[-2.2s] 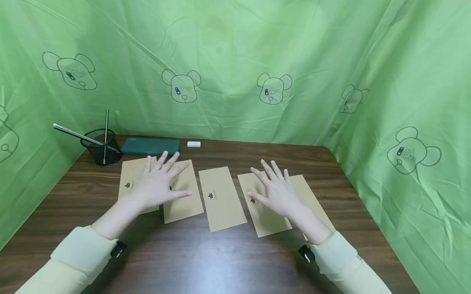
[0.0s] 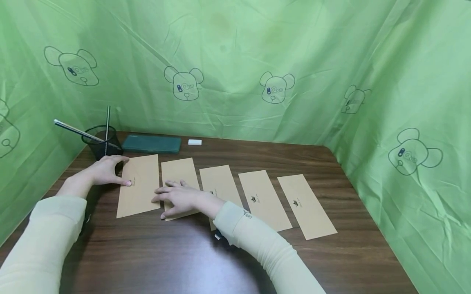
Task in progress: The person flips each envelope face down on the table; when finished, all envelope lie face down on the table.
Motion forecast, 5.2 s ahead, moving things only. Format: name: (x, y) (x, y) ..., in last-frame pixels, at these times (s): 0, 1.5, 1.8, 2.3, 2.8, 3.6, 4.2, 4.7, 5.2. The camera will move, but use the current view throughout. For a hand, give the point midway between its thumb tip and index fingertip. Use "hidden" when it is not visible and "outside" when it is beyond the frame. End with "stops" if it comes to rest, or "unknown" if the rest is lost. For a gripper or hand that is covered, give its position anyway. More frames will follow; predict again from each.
brown paper envelope: (139, 185) (141, 184) (143, 180) (144, 175) (142, 178) (141, 186) stops
left hand: (126, 171) (121, 159) (124, 154) (131, 148) (136, 148) (145, 167) (143, 166) (145, 165) (160, 169)
right hand: (152, 211) (150, 210) (141, 200) (137, 194) (146, 197) (150, 205) (148, 205) (153, 204) (175, 205)

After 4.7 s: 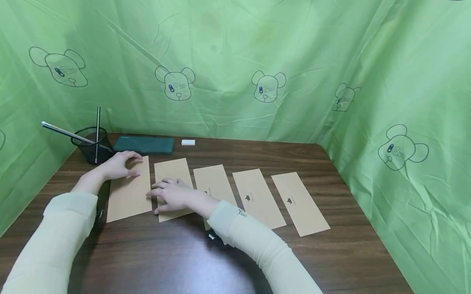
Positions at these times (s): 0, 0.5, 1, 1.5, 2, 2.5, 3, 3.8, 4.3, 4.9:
brown paper envelope: (174, 189) (174, 189) (174, 189) (174, 189) (173, 188) (174, 185) (174, 179) (174, 183) (173, 187) (173, 190)
left hand: (137, 167) (153, 170) (155, 173) (156, 171) (154, 164) (156, 158) (159, 148) (168, 156) (171, 166) (171, 171)
right hand: (146, 206) (168, 206) (186, 206) (187, 207) (185, 207) (178, 202) (175, 195) (183, 200) (183, 204) (182, 205)

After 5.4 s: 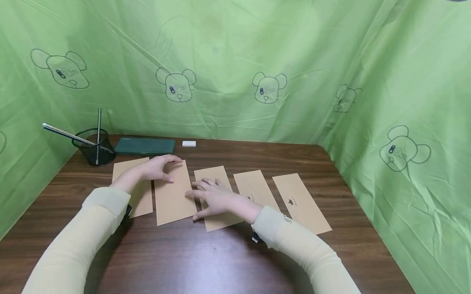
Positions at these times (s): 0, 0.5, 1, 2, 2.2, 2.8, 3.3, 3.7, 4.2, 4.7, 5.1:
brown paper envelope: (217, 198) (217, 198) (217, 198) (217, 198) (217, 198) (218, 197) (218, 191) (217, 185) (219, 182) (219, 184) (217, 189)
left hand: (175, 171) (188, 172) (197, 180) (201, 182) (198, 180) (198, 173) (201, 163) (204, 154) (204, 146) (210, 151) (212, 161)
right hand: (187, 207) (206, 206) (224, 212) (228, 216) (228, 216) (224, 215) (222, 207) (221, 203) (224, 198) (229, 200) (227, 205)

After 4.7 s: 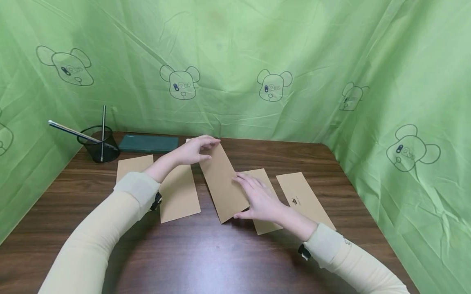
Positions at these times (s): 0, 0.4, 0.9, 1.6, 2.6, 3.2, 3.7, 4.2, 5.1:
brown paper envelope: (223, 182) (221, 188) (218, 193) stops
left hand: (213, 149) (215, 159) (217, 170) (215, 174) (232, 179) (242, 185) (243, 184) (243, 180) (245, 170)
right hand: (232, 198) (231, 203) (229, 204) (228, 205) (256, 204) (276, 217) (278, 218) (277, 217) (265, 203)

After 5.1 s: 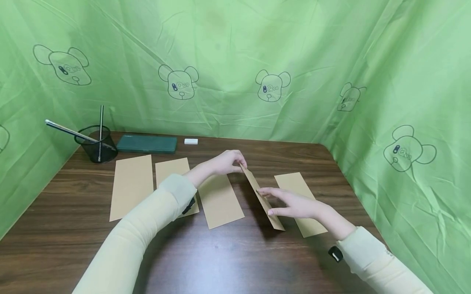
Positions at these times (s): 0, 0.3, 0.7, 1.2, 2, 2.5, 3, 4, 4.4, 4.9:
brown paper envelope: (263, 198) (262, 194) (265, 190) (266, 187) (267, 195) (264, 201) stops
left hand: (243, 170) (246, 166) (250, 160) (251, 153) (250, 173) (250, 181) (247, 183) (269, 183) (279, 186) (278, 187)
right hand: (263, 203) (263, 197) (266, 190) (273, 186) (271, 197) (267, 206) (266, 207) (295, 204) (307, 215) (308, 220)

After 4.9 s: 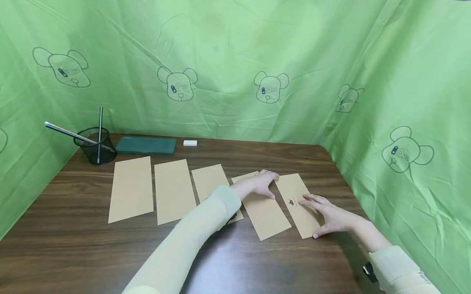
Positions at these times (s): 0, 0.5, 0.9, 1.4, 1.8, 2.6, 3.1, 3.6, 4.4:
brown paper envelope: (302, 205) (301, 205) (298, 204) (299, 204) (301, 204) (307, 204) (308, 197) (309, 191) (306, 201)
left hand: (277, 188) (279, 186) (277, 186) (277, 185) (276, 183) (283, 177) (284, 170) (285, 164) (279, 189)
right hand: (307, 221) (306, 219) (304, 218) (304, 218) (302, 217) (300, 207) (307, 195) (312, 188) (310, 196)

